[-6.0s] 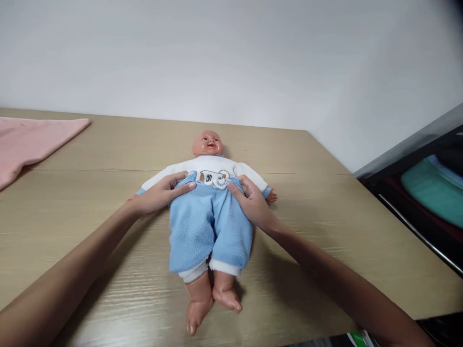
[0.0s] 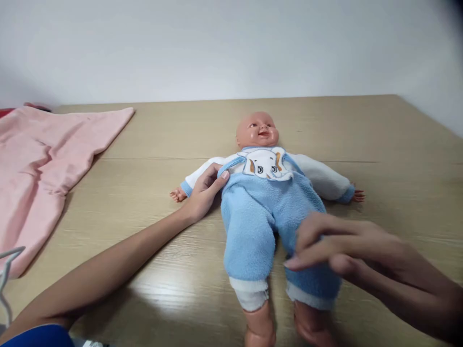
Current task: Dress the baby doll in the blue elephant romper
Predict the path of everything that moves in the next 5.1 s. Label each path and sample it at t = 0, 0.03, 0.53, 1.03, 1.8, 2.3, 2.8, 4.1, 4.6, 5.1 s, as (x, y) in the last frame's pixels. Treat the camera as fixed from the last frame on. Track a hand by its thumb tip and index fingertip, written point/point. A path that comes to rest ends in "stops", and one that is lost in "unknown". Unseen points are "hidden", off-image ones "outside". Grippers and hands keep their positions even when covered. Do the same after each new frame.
baby doll in white outfit: (265, 188) (265, 188) (267, 191) (267, 191) (264, 190) (263, 190) (264, 190) (267, 188) (263, 193) (276, 189)
blue elephant romper: (269, 207) (269, 207) (271, 212) (265, 206) (266, 208) (266, 211) (269, 216) (269, 211) (270, 214) (279, 211)
left hand: (232, 173)/(228, 180) (231, 172)/(228, 179) (221, 170)/(221, 181) (225, 188)/(230, 188) (216, 150)/(214, 159) unknown
right hand: (318, 253)/(287, 266) (318, 253)/(287, 266) (220, 158)/(213, 156) (218, 161)/(203, 160) (225, 163)/(221, 166) (226, 151)/(224, 157) (229, 150)/(236, 154) (310, 187)/(308, 186) (346, 206)/(345, 176) (348, 170)/(371, 144)

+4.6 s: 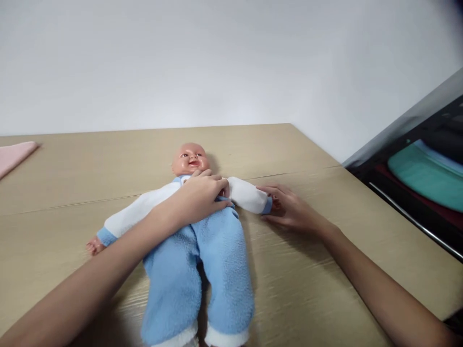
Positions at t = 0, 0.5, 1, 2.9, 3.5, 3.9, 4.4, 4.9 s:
left hand: (229, 202)/(225, 197) (241, 208)/(240, 209) (247, 202)/(245, 203) (215, 171)/(221, 171) (209, 177)/(213, 174) (217, 178)/(214, 177) (167, 212)/(166, 211) (162, 216)/(166, 217)
right hand: (264, 215)/(257, 190) (248, 190)/(258, 168) (234, 210)/(233, 198) (220, 172)/(220, 177) (256, 196)/(239, 188) (254, 196)/(238, 180) (221, 207)/(229, 208) (229, 194)/(238, 196)

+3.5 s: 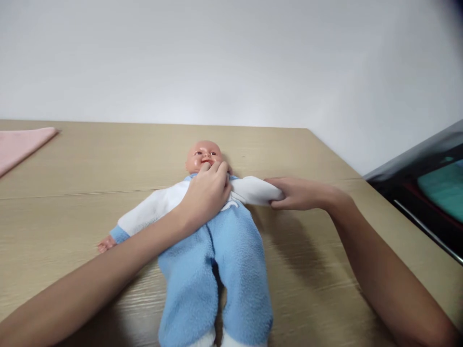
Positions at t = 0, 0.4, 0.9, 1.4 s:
left hand: (224, 179)/(228, 177) (233, 181)/(229, 180) (180, 212)/(178, 211) (174, 216)/(177, 216)
right hand: (272, 204)/(253, 193) (270, 204)/(253, 185) (236, 212)/(243, 214) (244, 199)/(253, 202)

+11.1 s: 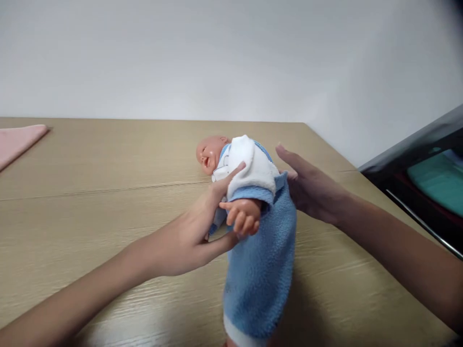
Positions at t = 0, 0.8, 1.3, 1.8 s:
baby doll in white outfit: (255, 207) (259, 202) (242, 214) (244, 222)
blue elephant romper: (264, 243) (266, 234) (248, 240) (249, 246)
left hand: (243, 237)/(244, 174) (219, 194)/(231, 187) (202, 177)/(208, 170) (198, 179)/(205, 173)
right hand: (276, 145)/(246, 178) (283, 172)/(275, 187) unknown

